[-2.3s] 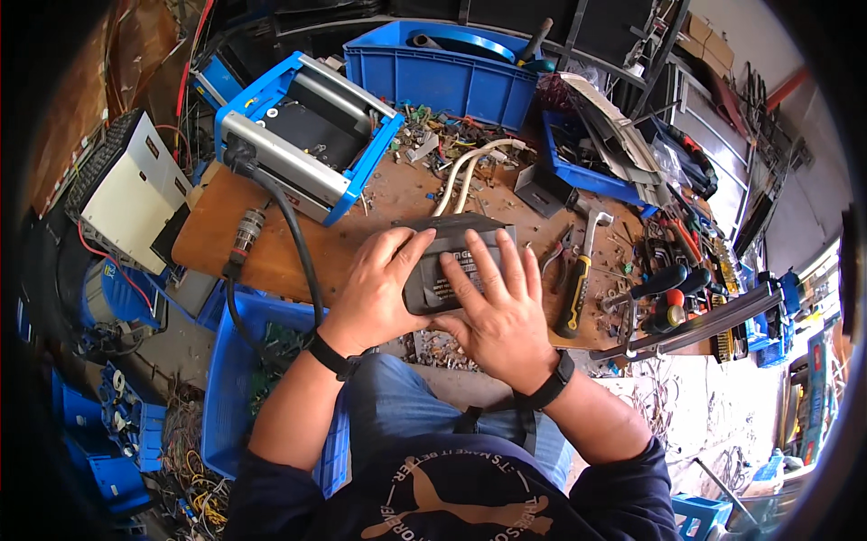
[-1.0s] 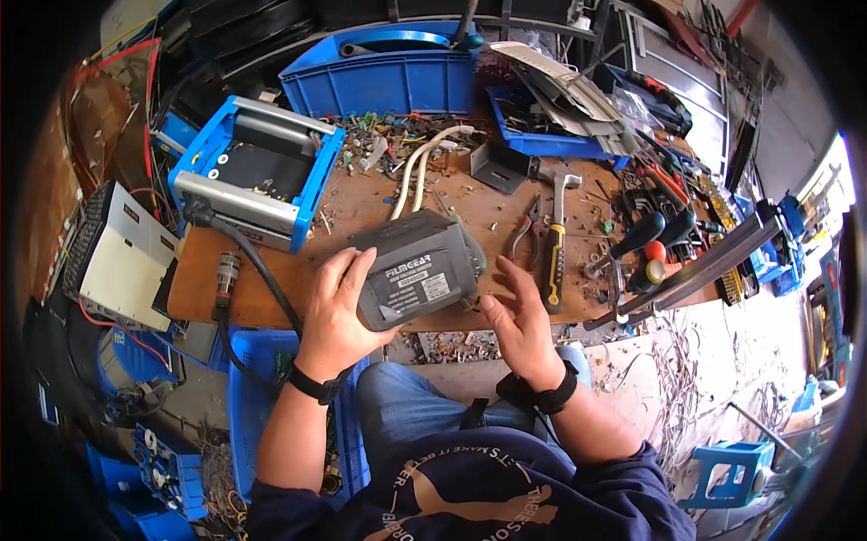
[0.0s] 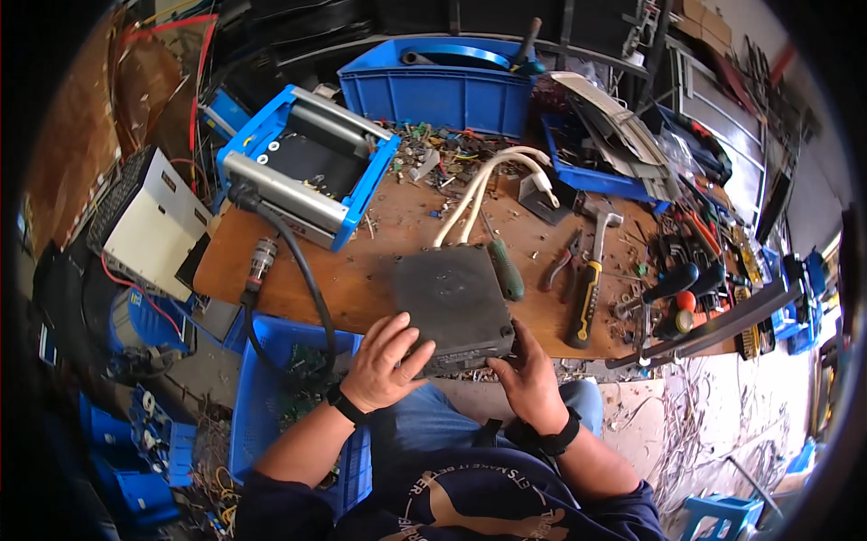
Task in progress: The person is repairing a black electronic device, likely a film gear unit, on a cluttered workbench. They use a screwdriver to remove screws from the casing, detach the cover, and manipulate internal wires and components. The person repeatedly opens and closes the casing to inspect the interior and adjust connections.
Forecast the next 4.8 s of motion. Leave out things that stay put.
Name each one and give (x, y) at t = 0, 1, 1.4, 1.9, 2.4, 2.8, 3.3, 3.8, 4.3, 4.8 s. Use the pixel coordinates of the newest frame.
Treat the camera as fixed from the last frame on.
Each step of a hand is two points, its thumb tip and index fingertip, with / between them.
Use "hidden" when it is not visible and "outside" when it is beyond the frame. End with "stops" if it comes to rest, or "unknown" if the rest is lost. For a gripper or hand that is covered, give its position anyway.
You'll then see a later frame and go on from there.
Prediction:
black box unit with white cables: (451, 307) (453, 317) (450, 314) (450, 315) (456, 328) (463, 330) (453, 322) (452, 320) (455, 322) (455, 331)
left hand: (426, 375)/(437, 347) (398, 375)/(375, 333) (406, 361)/(423, 352) (416, 362)/(426, 352) (428, 388)/(426, 347) (440, 395)/(426, 345) (411, 356)/(428, 355) (406, 355)/(427, 354) (416, 361)/(430, 352) (422, 377)/(430, 347)
right hand: (490, 364)/(511, 322) (493, 371)/(515, 333) (491, 372)/(514, 331) (490, 357)/(513, 319) (495, 379)/(509, 336) (501, 383)/(515, 340) (500, 358)/(511, 325) (514, 346)/(526, 307) (487, 300)/(493, 296) (468, 302)/(487, 278)

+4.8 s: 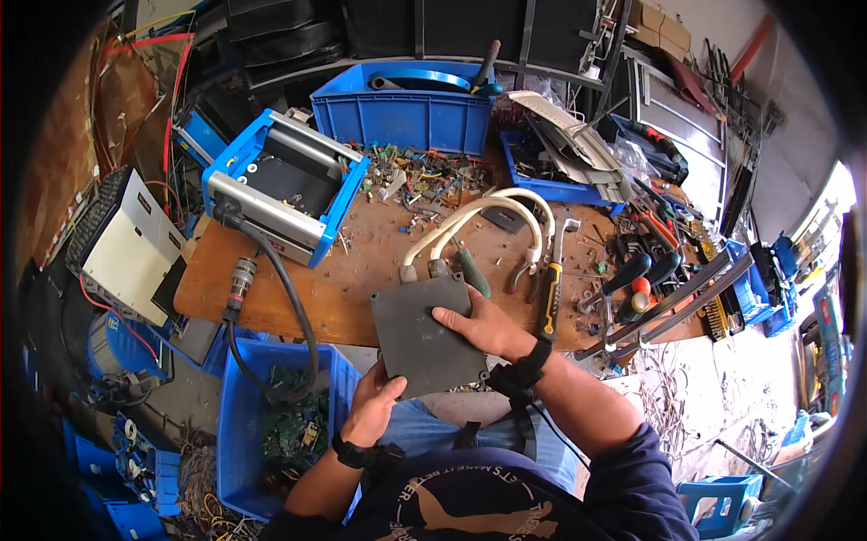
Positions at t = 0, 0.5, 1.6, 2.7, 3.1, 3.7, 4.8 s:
black box unit with white cables: (428, 335) (401, 285) (395, 287) (343, 329) (337, 311) (341, 287) (429, 279)
left hand: (401, 379)/(406, 353) (359, 274)/(377, 270) (360, 316)/(336, 303) (311, 315)/(341, 301) (317, 325)/(348, 311) (326, 319)/(360, 308) (346, 240)/(381, 251)
right hand: (439, 306)/(455, 286) (422, 243)/(447, 229) (414, 247)/(423, 253) (363, 277)/(357, 264) (323, 264)/(343, 237) (404, 177)/(404, 218) (504, 281)/(468, 278)

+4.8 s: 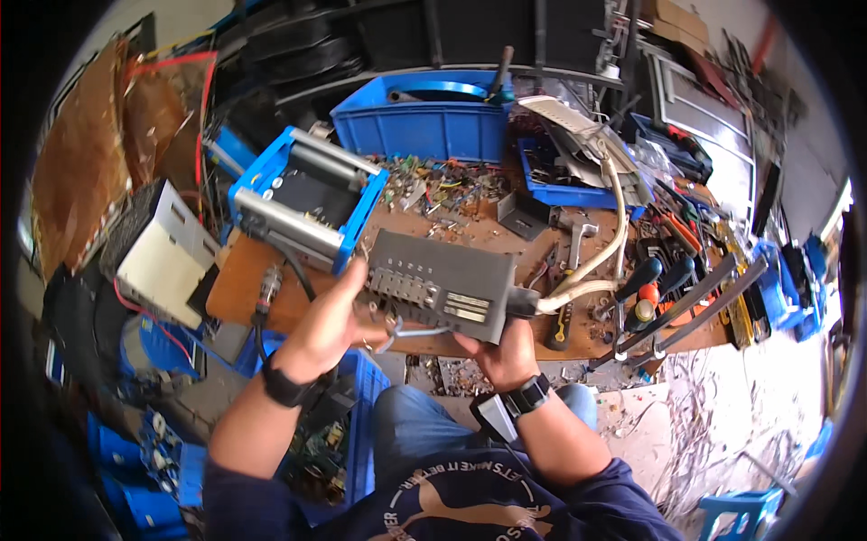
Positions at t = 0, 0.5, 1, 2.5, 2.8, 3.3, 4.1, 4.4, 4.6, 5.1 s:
black box unit with white cables: (439, 287) (437, 294) (435, 285) (403, 327) (407, 330) (400, 254) (410, 235) (415, 271) (406, 251) (414, 274)
left hand: (357, 251)/(393, 260) (379, 258)/(406, 269) (377, 249)/(397, 274) (346, 326)/(381, 335) (365, 339)/(397, 341) (347, 282)/(381, 277) (363, 238)/(396, 240) (372, 261)/(406, 272) (351, 251)/(376, 257) (367, 264)/(403, 272)
right hand: (515, 288)/(481, 285) (508, 285)/(486, 296) (486, 271)/(471, 271) (459, 323)/(440, 323) (440, 326)/(431, 330) (445, 283)/(445, 256) (455, 237)/(438, 235) (446, 252)/(435, 261) (439, 231)/(425, 244) (443, 249)/(435, 262)

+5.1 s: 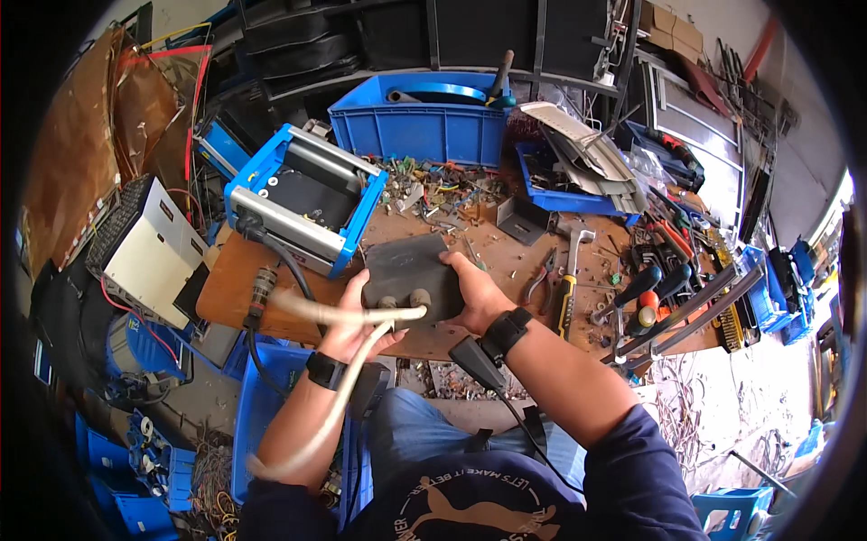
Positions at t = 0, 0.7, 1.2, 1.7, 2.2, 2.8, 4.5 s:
black box unit with white cables: (412, 280) (399, 240) (399, 238) (403, 237) (406, 236) stops
left hand: (365, 270)/(401, 278) (359, 248)/(373, 265) (341, 310)/(342, 301) (374, 313)/(363, 300) (385, 310)/(371, 294) (386, 312)/(373, 297) (389, 316)/(380, 302)
right hand: (443, 255)/(432, 268) (432, 265)/(435, 195) (436, 249)/(430, 188) (437, 233)/(435, 183) (435, 227)/(426, 184) (433, 228)/(426, 179) (465, 259)/(456, 248)

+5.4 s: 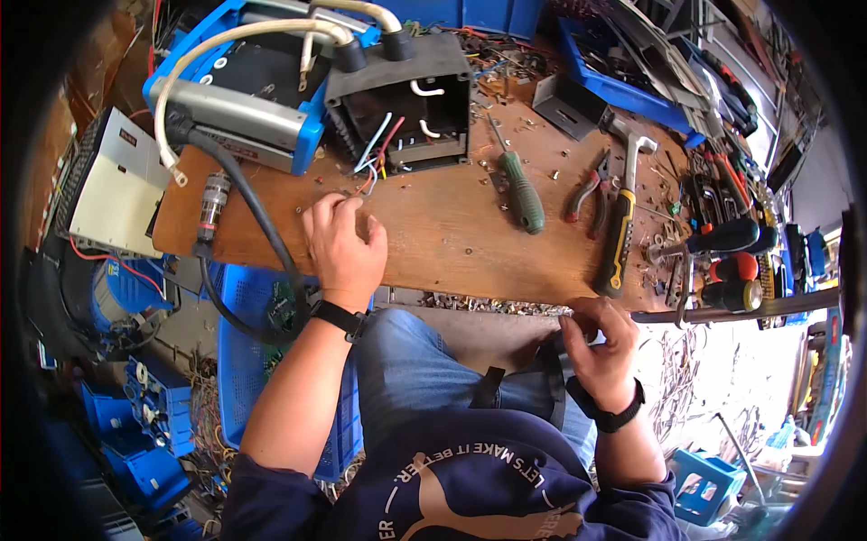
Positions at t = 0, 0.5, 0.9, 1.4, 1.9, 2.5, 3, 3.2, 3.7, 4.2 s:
left hand: (370, 219)/(360, 202) (364, 219)/(355, 204) (364, 221)/(356, 205) (363, 220)/(356, 204) (366, 219)/(357, 205) (366, 218)/(359, 205) (378, 209)/(357, 203) (363, 178)/(337, 173) (373, 142)/(349, 149) (366, 141)/(350, 157)
right hand: (565, 322)/(574, 312) (539, 290)/(551, 275) (538, 292)/(551, 279) (543, 289)/(551, 279) (548, 286)/(553, 276) (549, 284)/(552, 275) (541, 284)/(556, 265) (514, 244)/(531, 208) (460, 121)/(477, 119) (463, 132)/(472, 139)

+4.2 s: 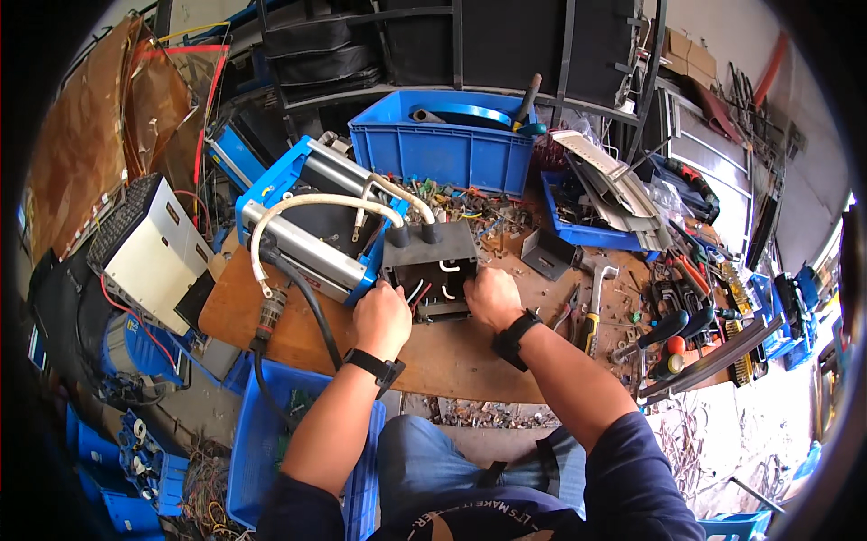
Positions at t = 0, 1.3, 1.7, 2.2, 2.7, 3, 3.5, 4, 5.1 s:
black box unit with white cables: (429, 272) (438, 300) (437, 299) (440, 298) (438, 298) (440, 299) (438, 301) (441, 303) (450, 312)
left hand: (404, 288)/(390, 298) (451, 356)/(447, 317) (453, 352)/(453, 315) (444, 343)/(452, 319) (442, 341)/(450, 320) (435, 346)/(436, 321) (419, 364)/(418, 330) (401, 359)/(403, 327) (447, 371)/(443, 329)
right hand: (471, 283)/(477, 287) (485, 298)/(487, 298) (479, 291)/(480, 296) (476, 290)/(482, 293) (479, 289)/(484, 294) (482, 293)/(484, 303) (485, 304)/(486, 302) (481, 290)/(494, 303) (492, 303)/(501, 316)

